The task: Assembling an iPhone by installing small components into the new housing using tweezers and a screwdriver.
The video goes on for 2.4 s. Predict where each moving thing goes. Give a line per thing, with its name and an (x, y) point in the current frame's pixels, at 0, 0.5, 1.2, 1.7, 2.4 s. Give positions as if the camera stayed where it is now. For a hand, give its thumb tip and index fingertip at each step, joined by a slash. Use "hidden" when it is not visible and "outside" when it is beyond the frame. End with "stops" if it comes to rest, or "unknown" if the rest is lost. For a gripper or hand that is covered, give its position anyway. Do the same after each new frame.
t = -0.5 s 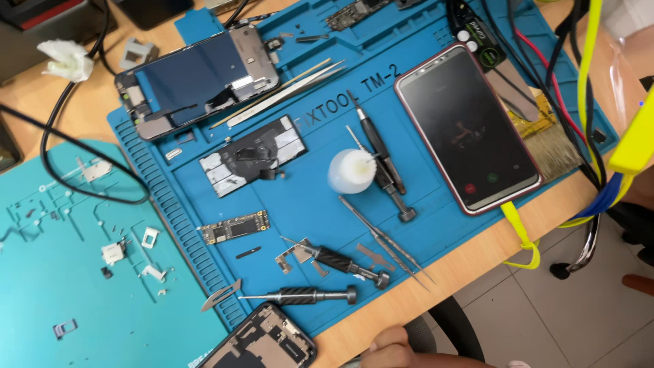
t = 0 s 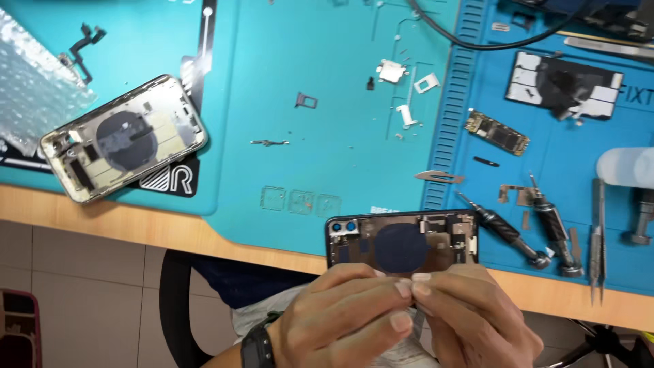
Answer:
black iPhone housing: (403, 245) (403, 245) (403, 245) (403, 245) (393, 223)
tiny dark metal component: hidden (343, 306) (321, 321) (356, 301) (395, 242)
left hand: outside/(399, 314) (316, 329)/(293, 315) (308, 336)/(281, 337) (327, 318)/(312, 310) (360, 270)/(325, 236)
right hand: (424, 301)/(421, 283) (363, 293)/(367, 290) (338, 325)/(342, 307) (362, 296)/(368, 292) (401, 237)/(407, 235)

